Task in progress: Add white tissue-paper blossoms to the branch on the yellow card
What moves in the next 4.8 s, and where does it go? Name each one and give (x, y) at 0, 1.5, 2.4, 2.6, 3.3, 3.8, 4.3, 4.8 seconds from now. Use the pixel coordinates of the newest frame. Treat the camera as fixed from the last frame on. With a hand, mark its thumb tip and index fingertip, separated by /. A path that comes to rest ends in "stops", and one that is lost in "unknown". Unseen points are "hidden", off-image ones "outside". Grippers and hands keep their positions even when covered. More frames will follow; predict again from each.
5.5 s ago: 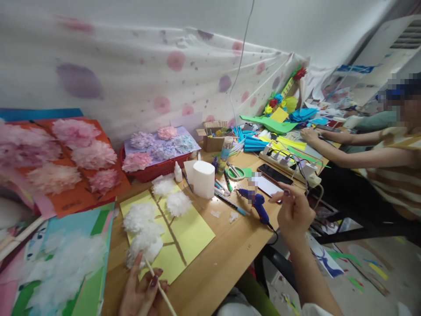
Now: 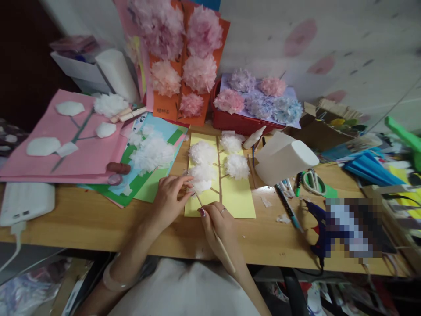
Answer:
wooden stick: (216, 234) (207, 228) (235, 237) (237, 230) (227, 230) (241, 226) (242, 228) (241, 230)
left hand: (189, 189)/(192, 180) (188, 195)/(185, 173) (195, 204)/(200, 203) (195, 208)/(199, 210) (165, 188)/(178, 188) (129, 154)/(134, 147) (146, 160)/(145, 142) (141, 157)/(126, 138)
right hand: (204, 209)/(199, 215) (200, 204)/(196, 212) (227, 211)/(212, 228) (231, 208)/(217, 225) (223, 217)/(216, 212) (237, 211)/(230, 209) (235, 212)/(228, 211) (233, 214)/(226, 213)

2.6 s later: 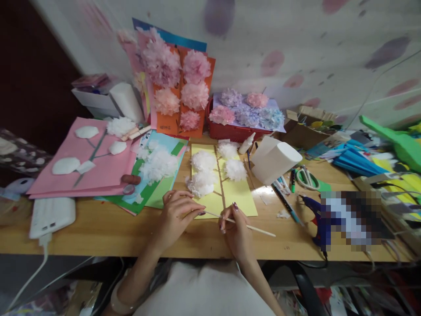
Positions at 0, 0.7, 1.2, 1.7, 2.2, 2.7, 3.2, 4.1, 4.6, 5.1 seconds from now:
wooden stick: (241, 224) (232, 225) (244, 220) (245, 223) (244, 225) (242, 221) (203, 216) (232, 216) (240, 212) (235, 219)
small white tissue piece: hidden hidden hidden hidden (152, 169) (157, 177) (174, 195) (207, 202) (215, 195) (211, 195)
left hand: (202, 208)/(205, 210) (175, 193)/(185, 192) (142, 166)/(146, 160) (155, 171)/(154, 155) (152, 167)/(139, 153) (157, 173)/(145, 162) (170, 190)/(165, 178) (207, 200)/(200, 188) (215, 196)/(208, 186) (212, 192)/(209, 189)
right hand: (233, 205)/(223, 222) (227, 213)/(220, 210) (239, 206)/(233, 207) (238, 209)/(231, 210) (236, 211)/(229, 212) (224, 205)/(214, 210) (178, 196)/(179, 199) (218, 204)/(217, 204) (223, 202)/(225, 198) (222, 209)/(219, 206)

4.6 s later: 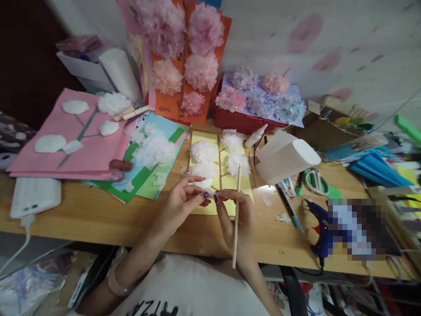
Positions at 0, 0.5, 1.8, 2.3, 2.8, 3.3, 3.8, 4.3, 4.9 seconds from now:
wooden stick: (237, 216) (230, 223) (232, 228) (232, 231) (228, 230) (233, 229) (227, 236) (247, 246) (225, 231)
small white tissue piece: (211, 193) (206, 193) (207, 199) (204, 203) (205, 205) (207, 202) (201, 208) (202, 200) (200, 190)
left hand: (211, 194)/(204, 181) (207, 191)/(205, 184) (206, 195)/(205, 198) (205, 203)/(196, 185) (197, 207)/(196, 188) (197, 217)/(199, 193) (195, 207)/(189, 194) (202, 198)/(191, 190) (203, 194)/(190, 186)
right hand: (219, 201)/(222, 198) (217, 209)/(213, 207) (215, 208)/(220, 214) (213, 211)/(218, 215) (211, 209)/(216, 212) (213, 208)/(222, 213) (210, 216)/(213, 220) (240, 221)/(220, 226) (216, 210)/(210, 221)

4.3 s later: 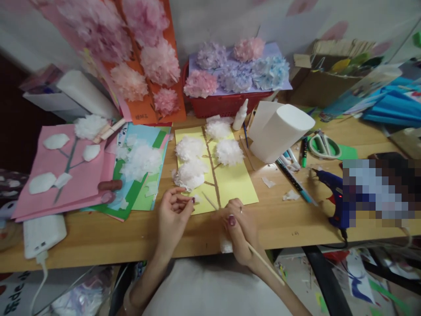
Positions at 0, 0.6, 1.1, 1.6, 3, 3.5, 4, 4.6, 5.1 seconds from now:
wooden stick: (243, 241) (224, 227) (219, 226) (212, 223) (219, 229) (265, 236) (279, 225) (260, 206) (251, 204)
small white tissue piece: (196, 199) (193, 190) (192, 191) (191, 188) hidden hidden hidden hidden hidden
left hand: (194, 198)/(183, 192) (196, 193)/(182, 188) (190, 196)/(178, 189) (191, 197)/(170, 178) (176, 226)/(175, 235) (118, 208)/(125, 215) (130, 221)/(134, 211) (130, 193)/(136, 199) (137, 179)/(127, 163)
right hand: (231, 216)/(214, 224) (210, 208)/(208, 219) (205, 208)/(202, 218) (202, 207)/(196, 206) (206, 215)/(196, 213) (241, 215)/(236, 217) (246, 207)/(245, 202) (276, 216)/(244, 214) unknown

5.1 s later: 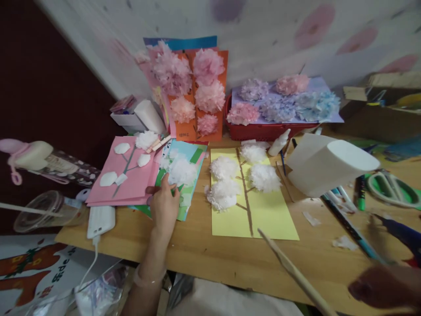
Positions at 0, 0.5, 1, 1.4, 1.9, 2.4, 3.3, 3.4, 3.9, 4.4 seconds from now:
wooden stick: (299, 242) (289, 235) (278, 236) (275, 239) (278, 244) (273, 239) (264, 237) (259, 235) (245, 227) (242, 223)
small white tissue piece: hidden (178, 187) (228, 214) (228, 217) (225, 215) (221, 216) (216, 202) (217, 202) (215, 200) (210, 200)
left hand: (175, 188)/(170, 174) (179, 190)/(168, 177) (228, 214)/(222, 197) (229, 214)/(223, 197) (227, 214)/(220, 196) (224, 215)/(218, 198) (211, 202)/(206, 191) (212, 201)/(207, 190) (211, 200)/(209, 188) (214, 227)/(217, 225)

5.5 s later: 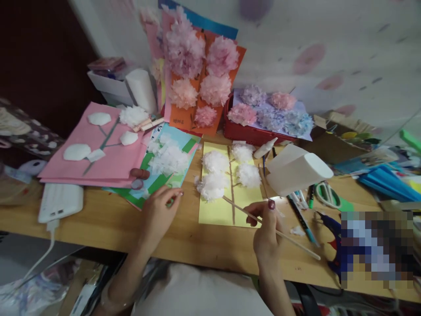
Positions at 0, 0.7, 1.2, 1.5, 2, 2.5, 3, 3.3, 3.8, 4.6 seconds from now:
wooden stick: (268, 226) (267, 226) (264, 220) (262, 219) (268, 222) (266, 224) (259, 229) (261, 224) (244, 218) (234, 217)
small white tissue piece: hidden (197, 195) (217, 206) (216, 205) (218, 205) (218, 210) (209, 211) (205, 193) stops
left hand: (179, 194)/(183, 193) (198, 193)/(187, 190) (221, 202)/(214, 191) (219, 204)/(214, 194) (223, 207)/(213, 192) (223, 208)/(216, 194) (213, 210)/(205, 196) (207, 193)/(202, 186) (202, 192)/(198, 181) (202, 194)/(199, 182)
right hand: (271, 202)/(245, 214) (268, 205)/(247, 221) (265, 200)/(252, 220) (265, 200)/(252, 219) (273, 202)/(261, 222) (266, 203)/(257, 224) (260, 206)/(246, 229) (264, 204)/(247, 223) (239, 199)/(228, 212) (228, 198)/(221, 212)

